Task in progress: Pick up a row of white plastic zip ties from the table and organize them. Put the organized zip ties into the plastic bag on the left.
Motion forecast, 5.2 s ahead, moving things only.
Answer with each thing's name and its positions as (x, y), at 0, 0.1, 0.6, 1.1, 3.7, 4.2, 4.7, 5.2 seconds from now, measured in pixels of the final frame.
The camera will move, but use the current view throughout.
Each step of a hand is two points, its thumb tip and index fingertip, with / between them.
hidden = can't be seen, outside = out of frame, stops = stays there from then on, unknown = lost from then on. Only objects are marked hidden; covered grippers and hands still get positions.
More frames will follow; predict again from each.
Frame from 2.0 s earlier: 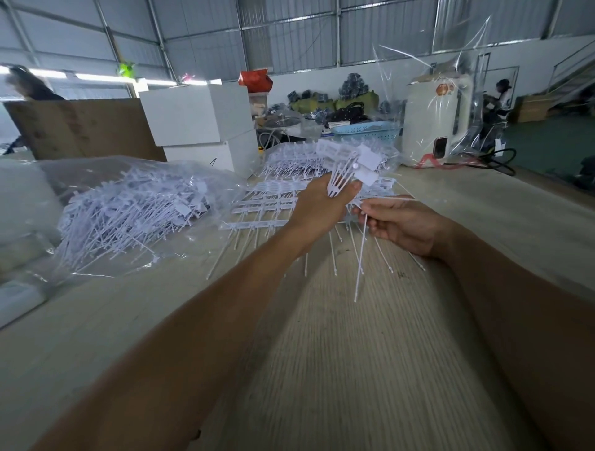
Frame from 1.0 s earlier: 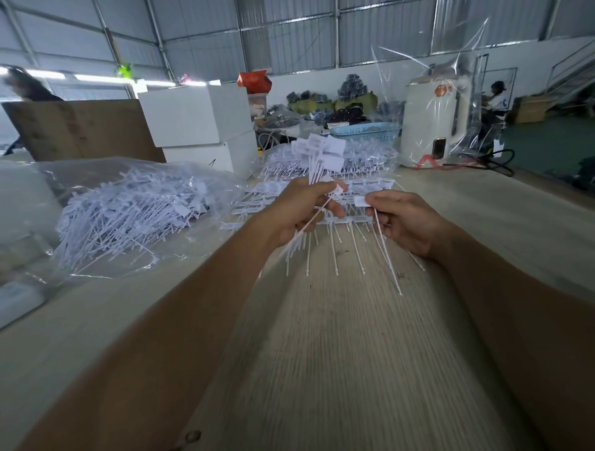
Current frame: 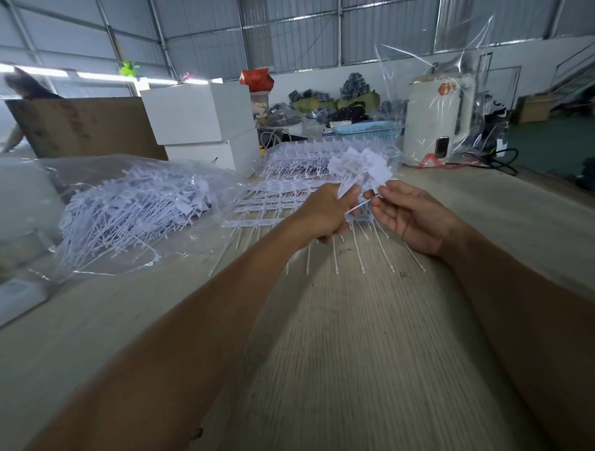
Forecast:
bunch of white zip ties: (358, 174) (368, 177) (356, 167) (180, 206) hidden hidden hidden hidden
row of white zip ties: (265, 222) (265, 222) (265, 222) (265, 222) (265, 222) (265, 222) (265, 222) (352, 218)
left hand: (358, 183)/(355, 212) (366, 187)/(360, 214) (347, 162)/(342, 203) (163, 203)/(160, 233) unknown
right hand: (380, 193)/(376, 187) (381, 193)/(377, 186) (375, 193)/(368, 186) (285, 205)/(284, 209) (191, 290)/(181, 283) (199, 289)/(189, 284) (313, 225)/(300, 228) (407, 221)/(405, 218)

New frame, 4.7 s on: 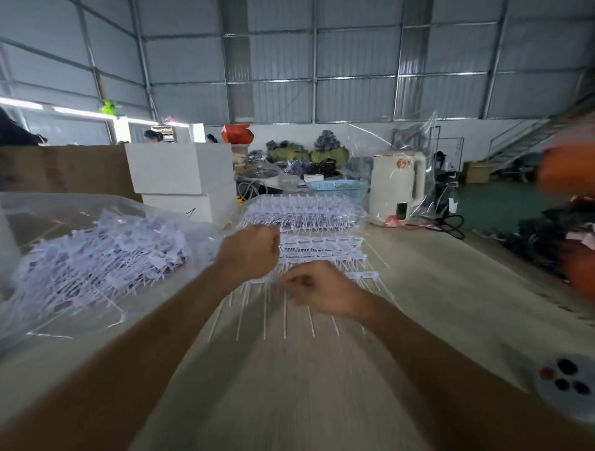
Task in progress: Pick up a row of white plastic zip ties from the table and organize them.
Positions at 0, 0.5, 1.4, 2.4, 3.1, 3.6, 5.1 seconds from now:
row of white zip ties: (279, 282) (335, 280) (303, 295) (298, 299) (301, 292) (289, 282) (325, 291)
left hand: (270, 243)/(275, 244) (321, 282)/(317, 268) (348, 279)/(350, 267) (339, 279)/(337, 285) (358, 283)/(359, 271) (344, 245)/(348, 227) (326, 260)/(321, 271)
right hand: (290, 287)/(278, 289) (375, 282)/(374, 278) (371, 274)/(367, 269) (360, 277)/(361, 277) (383, 266)/(371, 263) (358, 226)/(349, 248) (348, 275)/(348, 276)

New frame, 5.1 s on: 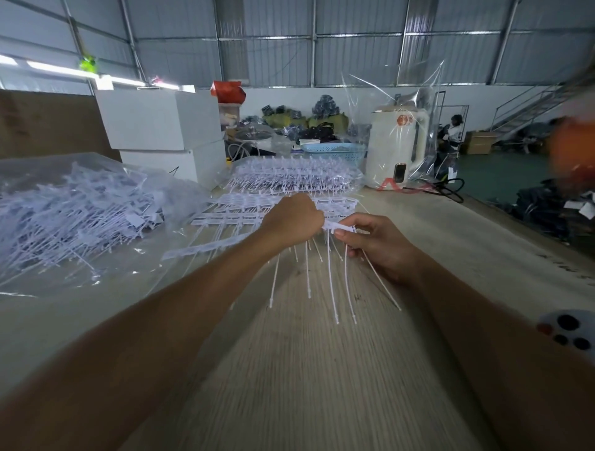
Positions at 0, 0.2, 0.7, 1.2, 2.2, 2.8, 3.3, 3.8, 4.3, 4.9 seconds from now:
row of white zip ties: (302, 237) (301, 238) (318, 229) (312, 219) (326, 219) (321, 225) (313, 223) (313, 223) (315, 219) (321, 214)
left hand: (313, 217)/(307, 228) (312, 215)/(310, 223) (306, 221)/(306, 229) (305, 216)/(303, 224) (323, 209)/(331, 214) (319, 211)/(309, 231) (310, 211)/(306, 233) (312, 211)/(301, 226) (313, 204)/(309, 228) (318, 203)/(304, 222)
right hand: (336, 232)/(336, 233) (332, 236)/(335, 238) (330, 232)/(334, 235) (328, 215)/(333, 218) (367, 202)/(350, 196) (337, 221)/(338, 221) (326, 224)/(334, 221) (327, 219)/(332, 214) (330, 216)/(336, 210) (334, 210)/(338, 208)

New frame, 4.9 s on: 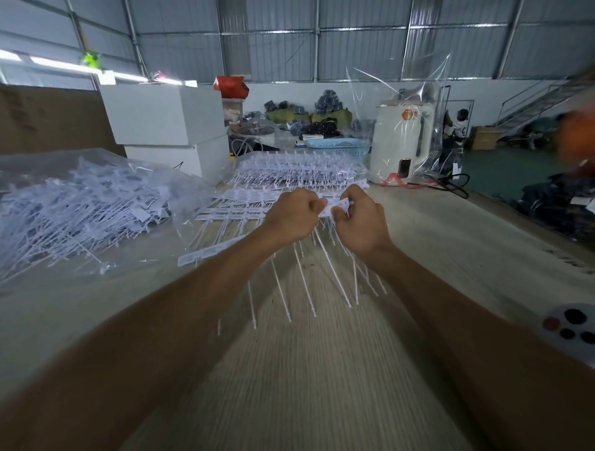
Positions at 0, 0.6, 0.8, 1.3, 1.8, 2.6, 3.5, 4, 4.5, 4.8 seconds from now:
row of white zip ties: (325, 210) (332, 211) (327, 212) (334, 216) (328, 222) (322, 213) (326, 208) (325, 216) stops
left hand: (323, 199)/(309, 218) (325, 203)/(322, 218) (312, 207)/(321, 212) (328, 211)/(331, 212) (328, 213)/(331, 216) (319, 200)/(314, 220) (323, 200)/(312, 219) (323, 212)/(326, 220) (322, 209)/(328, 207) (326, 208)/(326, 204)
right hand: (339, 206)/(343, 204) (367, 205)/(358, 198) (357, 219)/(362, 183) (364, 205)/(355, 202) (336, 213)/(350, 222) (332, 214)/(338, 221) (340, 204)/(343, 224) (387, 190)/(375, 213) (338, 196)/(356, 214) (333, 208)/(334, 228)

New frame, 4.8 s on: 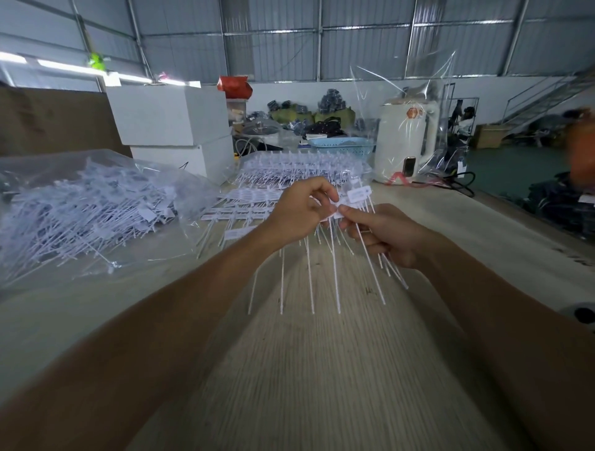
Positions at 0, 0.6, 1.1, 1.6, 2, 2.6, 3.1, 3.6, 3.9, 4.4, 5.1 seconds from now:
row of white zip ties: (335, 213) (328, 207) (330, 208) (342, 217) (328, 224) (330, 228) (330, 229) (332, 230) (334, 230) (333, 228) (335, 219)
left hand: (332, 207)/(332, 202) (321, 199)/(321, 214) (323, 201)/(321, 218) (344, 213)/(332, 233) (339, 209)/(324, 230) (339, 215)/(324, 236) (338, 215)/(325, 235) (340, 217)/(327, 237) (340, 217)/(328, 237) (340, 215)/(326, 236) (337, 207)/(322, 228)
right hand: (338, 206)/(340, 227) (336, 207)/(340, 216) (338, 211)/(350, 223) (359, 222)/(356, 241) (393, 187)/(379, 211) (379, 173)/(367, 179) (369, 165)/(360, 186) (361, 193)/(357, 213) (364, 189)/(354, 214) (366, 183)/(361, 215) (366, 176)/(350, 207)

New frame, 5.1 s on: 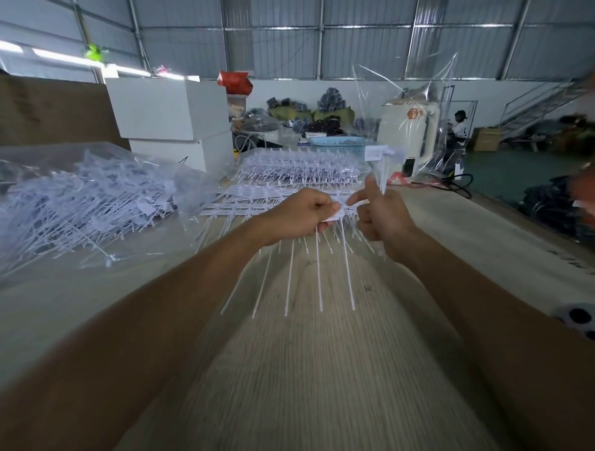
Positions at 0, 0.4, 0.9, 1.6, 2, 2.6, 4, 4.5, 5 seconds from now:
row of white zip ties: (335, 216) (331, 235) (355, 242) (331, 204) (327, 199) (317, 189) (342, 191) (333, 179) (329, 189)
left hand: (338, 204)/(321, 225) (346, 214)/(345, 227) (372, 220)/(360, 241) (326, 186)/(328, 181) (321, 184)/(315, 205) (312, 196)/(311, 207) (340, 178)/(329, 197) (334, 153)/(326, 179) (330, 166)/(316, 192)
right hand: (367, 174)/(350, 205) (387, 159)/(366, 184) (386, 158)/(367, 176) (331, 187)/(336, 215) (336, 188)/(341, 208) (329, 199)/(340, 196) (357, 191)/(357, 210) (403, 173)/(390, 197) (371, 197)/(362, 210)

